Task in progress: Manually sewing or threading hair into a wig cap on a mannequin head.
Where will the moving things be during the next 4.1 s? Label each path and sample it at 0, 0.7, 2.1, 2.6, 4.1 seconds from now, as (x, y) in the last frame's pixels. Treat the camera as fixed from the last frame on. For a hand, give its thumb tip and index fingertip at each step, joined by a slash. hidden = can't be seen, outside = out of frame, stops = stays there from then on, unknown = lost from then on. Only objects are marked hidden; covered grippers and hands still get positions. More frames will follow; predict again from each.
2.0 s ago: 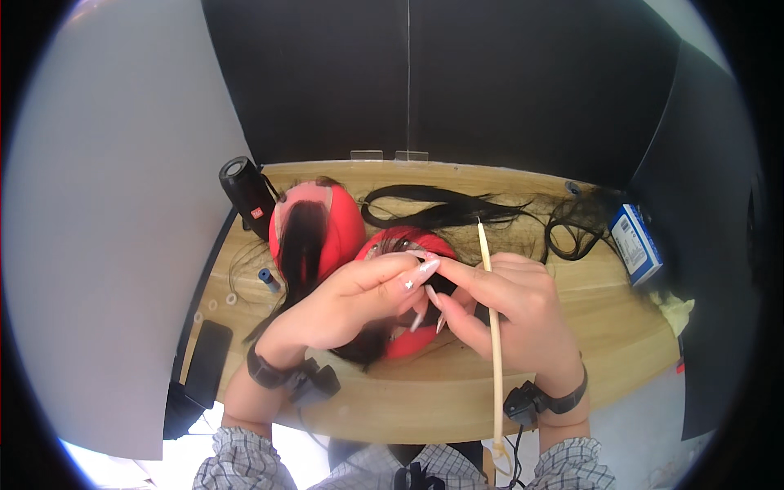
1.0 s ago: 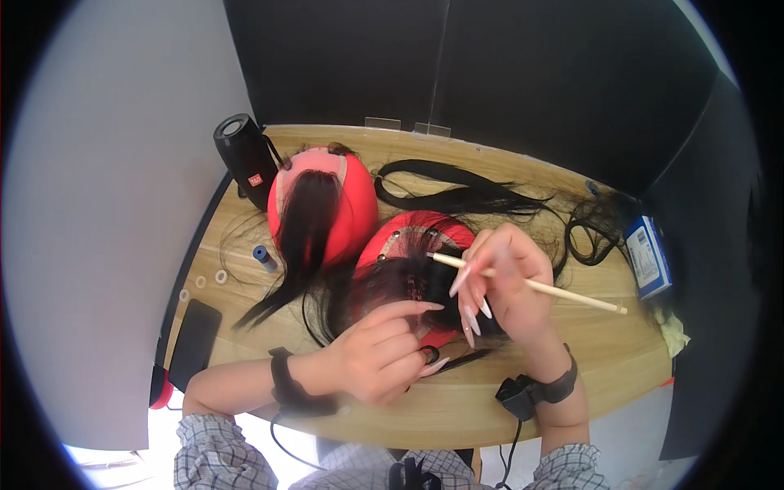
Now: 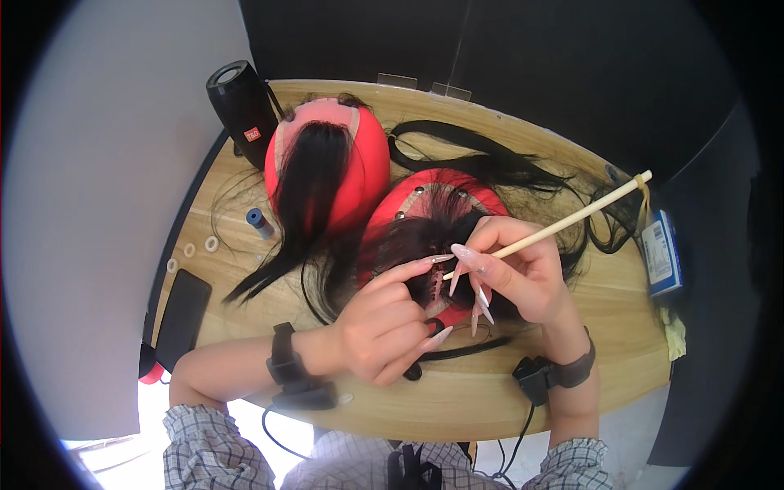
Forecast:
wooden-handled hook needle: (548, 230) (554, 229) (558, 242) (560, 244) (554, 232)

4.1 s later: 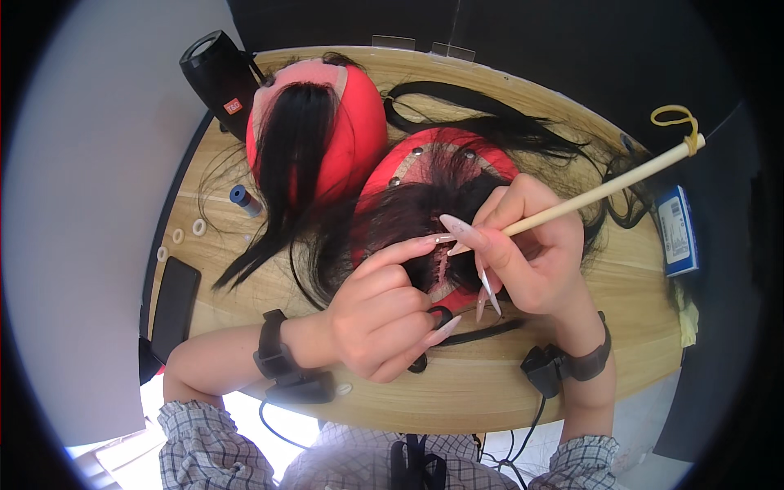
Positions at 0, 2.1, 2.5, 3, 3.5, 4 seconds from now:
wooden-handled hook needle: (578, 202) (549, 160) (553, 163) (555, 166) (562, 175) (564, 190)
small folded lock of black hair: (440, 316) (460, 348) (461, 346) (459, 343) (463, 360) (466, 379)
left hand: (436, 328)/(423, 320) (448, 354)/(427, 357) (447, 350)/(430, 349) (448, 348)/(433, 347) (453, 359)/(430, 361) (451, 382)/(436, 381)
right hand: (467, 232)/(484, 244) (467, 214)/(470, 227) (471, 214)/(466, 225) (475, 208)/(467, 217) (479, 215)/(473, 231) (468, 233)/(474, 248)

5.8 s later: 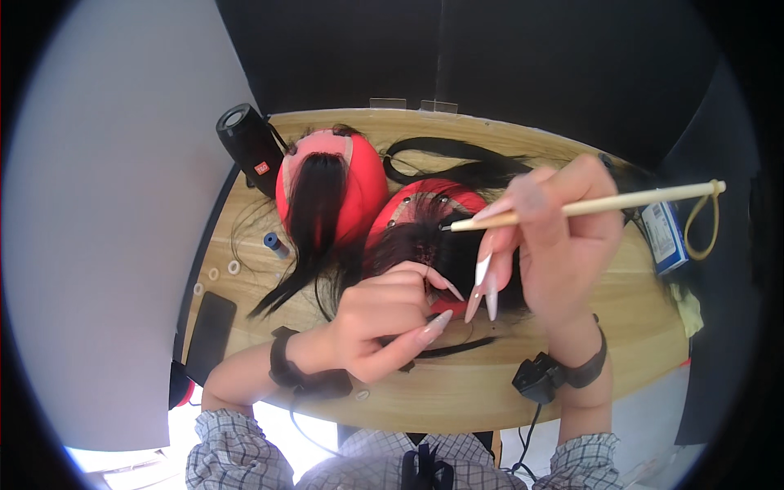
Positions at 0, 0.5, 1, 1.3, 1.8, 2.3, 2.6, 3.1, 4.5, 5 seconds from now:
wooden-handled hook needle: (590, 206) (634, 204) (472, 311) (517, 309) (549, 202) (541, 145) (601, 193) (524, 222) (533, 248) (529, 246)
small folded lock of black hair: (431, 318) (439, 351) (446, 381) (464, 413) (465, 365) (451, 337) (449, 336) stops
left hand: (435, 324)/(428, 334) (418, 329)/(408, 343) (441, 373)/(426, 381) (456, 408)/(433, 410) (456, 371)/(430, 379) (446, 343)/(416, 350) (443, 341)/(413, 350) (437, 337)/(411, 345) stops
right hand: (534, 190)/(536, 208) (623, 204)/(586, 178) (442, 297)/(426, 274) (470, 287)/(463, 277) (478, 184)/(484, 183) (481, 109)/(471, 109) (554, 164)/(530, 154) (461, 248)/(463, 256) (465, 267)/(461, 264) (468, 266)/(462, 264)

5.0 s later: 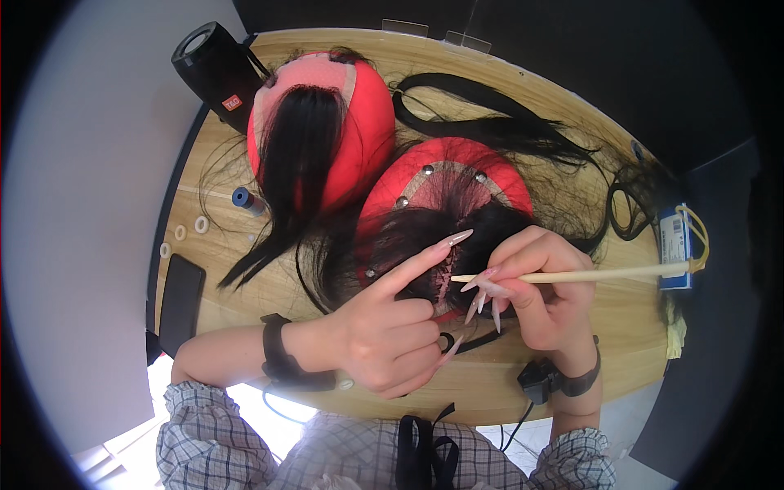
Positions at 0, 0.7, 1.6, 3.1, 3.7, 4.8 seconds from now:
wooden-handled hook needle: (578, 276) (576, 275) (577, 264) (582, 248) (576, 237) (570, 231)
small folded lock of black hair: (447, 342) (446, 341) hidden (440, 318) (433, 296) (455, 372)
right hand: (496, 276)/(491, 274) (496, 276)/(492, 274) (500, 269)/(493, 273) (483, 268)/(482, 271) (488, 261)/(483, 265) (491, 256)/(484, 260)

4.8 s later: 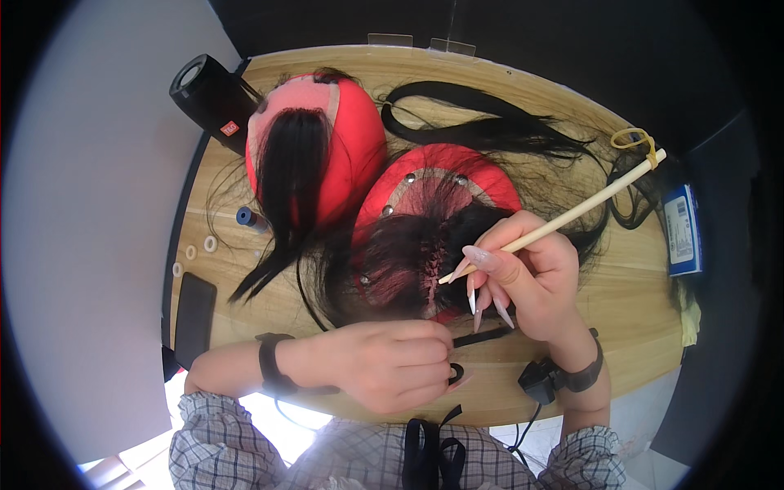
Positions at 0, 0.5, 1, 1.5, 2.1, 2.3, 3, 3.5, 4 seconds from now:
wooden-handled hook needle: (556, 223) (559, 228) (558, 230) (559, 233) (557, 232) (561, 239) (559, 247) (563, 230) (567, 231)
small folded lock of black hair: (456, 372) (460, 365) (460, 363) (459, 363) (458, 369) (459, 383) (461, 397) stops
left hand: (436, 376)/(432, 370) (451, 366)/(430, 371) (451, 364)/(430, 369) (450, 367)/(431, 369) (448, 370)/(427, 372) (446, 386)/(429, 382) (439, 396)/(431, 390) stops
right hand: (478, 255)/(471, 259) (480, 256)/(476, 257) (483, 256)/(471, 258) (484, 256)/(471, 260) (489, 258)/(476, 259) (491, 265)/(477, 268) (485, 273)/(472, 281) (484, 268)/(481, 276) (481, 271)/(489, 273)

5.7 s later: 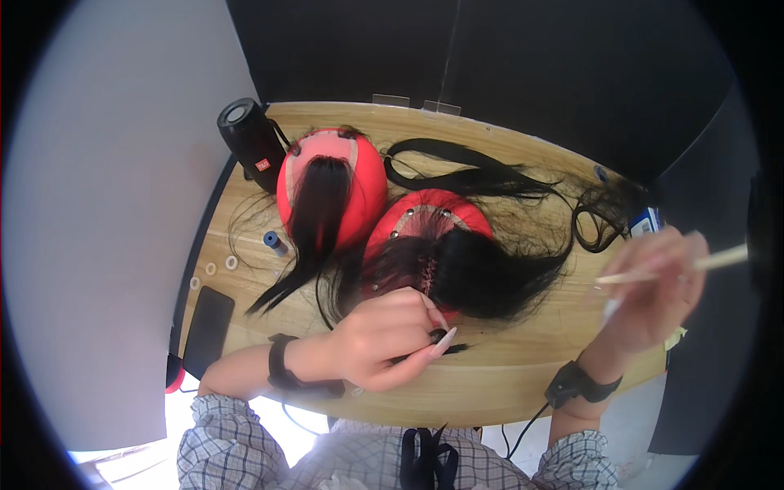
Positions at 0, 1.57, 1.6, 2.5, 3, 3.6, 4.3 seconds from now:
wooden-handled hook needle: (680, 267) (487, 321) (487, 321) (467, 337) (521, 283) (537, 192) (576, 255)
small folded lock of black hair: (437, 336) (458, 389) (458, 389) (461, 392) (461, 393) (455, 352) (441, 342)
left hand: (437, 341)/(425, 351) (450, 396)/(425, 393) (451, 396)/(424, 393) (444, 399)/(428, 393) (431, 396)/(432, 388) (437, 362)/(415, 363) (437, 350)/(408, 352)
right hand: (688, 262)/(660, 269) (443, 307)/(462, 310) (442, 309)/(460, 309) (432, 329)/(437, 321) (472, 276)/(472, 276) (489, 149)/(467, 174) (538, 212)/(544, 177)

